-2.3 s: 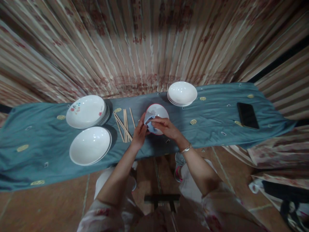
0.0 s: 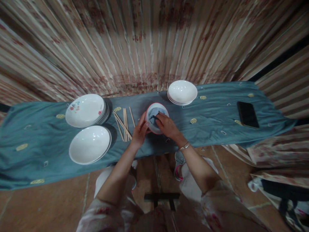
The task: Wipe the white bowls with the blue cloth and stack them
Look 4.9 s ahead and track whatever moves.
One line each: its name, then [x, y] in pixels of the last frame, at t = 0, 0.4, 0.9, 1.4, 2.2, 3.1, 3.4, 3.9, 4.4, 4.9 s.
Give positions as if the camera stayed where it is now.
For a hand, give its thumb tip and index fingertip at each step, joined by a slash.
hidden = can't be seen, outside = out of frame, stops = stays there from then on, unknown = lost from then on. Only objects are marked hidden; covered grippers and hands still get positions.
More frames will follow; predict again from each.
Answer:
blue cloth: [154, 116] [152, 117] [152, 124] [155, 125] [156, 119] [152, 122] [154, 126] [158, 119] [153, 111] [150, 115]
right hand: [156, 120]/[152, 119] [153, 122]/[147, 119] [153, 124]/[153, 129] [157, 124]/[156, 128] [157, 121]/[155, 123] [152, 125]/[155, 130] [156, 126]/[159, 132] [158, 121]/[158, 124] [155, 116]/[154, 105] [150, 116]/[146, 110]

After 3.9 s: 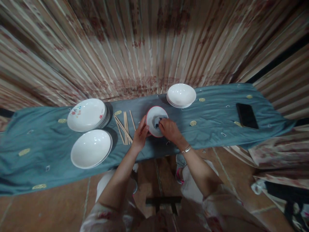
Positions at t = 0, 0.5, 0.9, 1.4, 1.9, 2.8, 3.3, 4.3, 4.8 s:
white bowl with red rim and pattern: [156, 121] [156, 122] [156, 121] hidden hidden [154, 119] [149, 119] [149, 120] [149, 121]
blue cloth: [158, 122] [153, 114] [150, 119] [152, 130] [156, 133] [159, 130] [170, 117] [139, 119] [140, 120]
right hand: [159, 123]/[158, 127] [155, 119]/[154, 108] [150, 119]/[146, 113] [148, 128]/[146, 128] [155, 138]/[152, 133] [160, 134]/[155, 130] [172, 115]/[172, 112] [141, 130]/[137, 121] [143, 127]/[137, 116]

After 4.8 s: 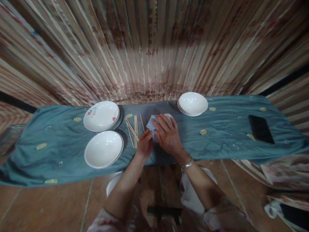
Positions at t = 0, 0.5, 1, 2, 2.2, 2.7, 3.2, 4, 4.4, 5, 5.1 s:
blue cloth: [153, 124] [164, 124] [169, 126] [172, 124] [170, 124] [169, 125] [171, 127] [177, 123] [173, 123] [172, 126] [172, 126]
left hand: [155, 132]/[153, 129] [155, 129]/[153, 129] [152, 130]/[152, 130] [154, 130]/[154, 128] [151, 129]/[152, 128] [150, 128]/[152, 128] [148, 127]/[151, 126] [156, 129]/[156, 128] [154, 129]/[154, 125] stops
right hand: [155, 131]/[150, 121] [169, 123]/[165, 112] [173, 119]/[168, 114] [176, 117]/[171, 114] [174, 117]/[169, 114] [173, 118]/[167, 114] [174, 119]/[168, 117] [180, 116]/[175, 114] [177, 117]/[171, 113] [176, 119]/[169, 115] [177, 119]/[170, 116]

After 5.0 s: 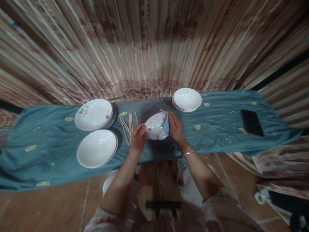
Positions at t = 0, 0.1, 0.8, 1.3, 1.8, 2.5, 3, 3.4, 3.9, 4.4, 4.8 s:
white bowl with red rim and pattern: [156, 126] [156, 126] [155, 126] [159, 124] [163, 123] [156, 126] [151, 125] [149, 125] [148, 125] stops
blue cloth: [166, 122] [166, 123] [167, 131] [171, 123] [172, 118] [164, 120] [163, 123] [161, 126] [158, 129] [155, 133] [152, 137]
left hand: [147, 125]/[146, 126] [146, 125]/[146, 126] [143, 124]/[142, 125] [148, 126]/[146, 126] [153, 132]/[152, 130] [145, 125]/[146, 129] [140, 122]/[142, 126] [139, 122]/[139, 125] [137, 123]/[137, 123] [136, 123]/[138, 121] [135, 123]/[137, 119]
right hand: [170, 115]/[164, 112] [171, 116]/[164, 113] [171, 120]/[164, 118] [176, 115]/[169, 113] [176, 110]/[169, 108] [167, 112]/[159, 110] [165, 116]/[163, 113] [164, 121]/[161, 116] [161, 128]/[160, 120] [156, 140]/[158, 126] [154, 148]/[152, 134]

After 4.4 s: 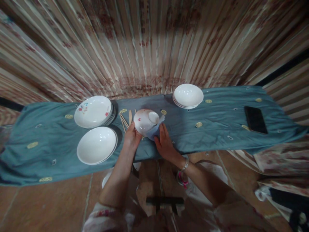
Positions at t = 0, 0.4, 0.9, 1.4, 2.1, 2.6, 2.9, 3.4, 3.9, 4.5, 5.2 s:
white bowl with red rim and pattern: [146, 122] [146, 122] [149, 120] [154, 119] [156, 123] [152, 121] [151, 121] [149, 121] [147, 121] stops
blue cloth: [154, 130] [152, 134] [146, 131] [144, 122] [161, 118] [164, 117] [164, 118] [162, 122] [156, 130] [151, 133] [147, 133]
left hand: [135, 120]/[137, 118] [134, 120]/[137, 116] [138, 120]/[139, 120] [146, 122]/[145, 120] [148, 122]/[148, 126] [143, 118]/[142, 122] [140, 119]/[140, 120] [137, 121]/[140, 115] [135, 120]/[138, 114] [134, 119]/[136, 113] [135, 118]/[140, 114]
right hand: [156, 137]/[158, 124] [154, 145]/[152, 131] [150, 142]/[142, 134] [148, 134]/[143, 123] [164, 112]/[159, 105] [165, 111]/[161, 111] [164, 112]/[161, 112] [164, 120]/[160, 117] [156, 135]/[160, 124] [151, 145]/[155, 129] [147, 149]/[147, 133]

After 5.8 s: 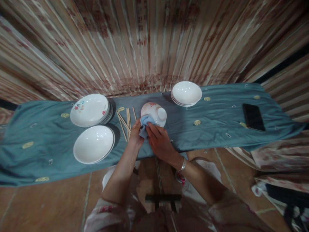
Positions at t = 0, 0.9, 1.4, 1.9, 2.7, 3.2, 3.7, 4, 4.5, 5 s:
blue cloth: [146, 124] [151, 115] [160, 110] [164, 114] [159, 125] [156, 124] [154, 118] [152, 117] [154, 115] [160, 113]
right hand: [149, 137]/[144, 127] [155, 119]/[152, 109] [166, 108]/[161, 104] [167, 115]/[164, 115] [162, 128]/[161, 122] [159, 132]/[154, 122] [155, 127]/[154, 117] [154, 122]/[153, 113] [157, 115]/[156, 108] [165, 110]/[161, 107]

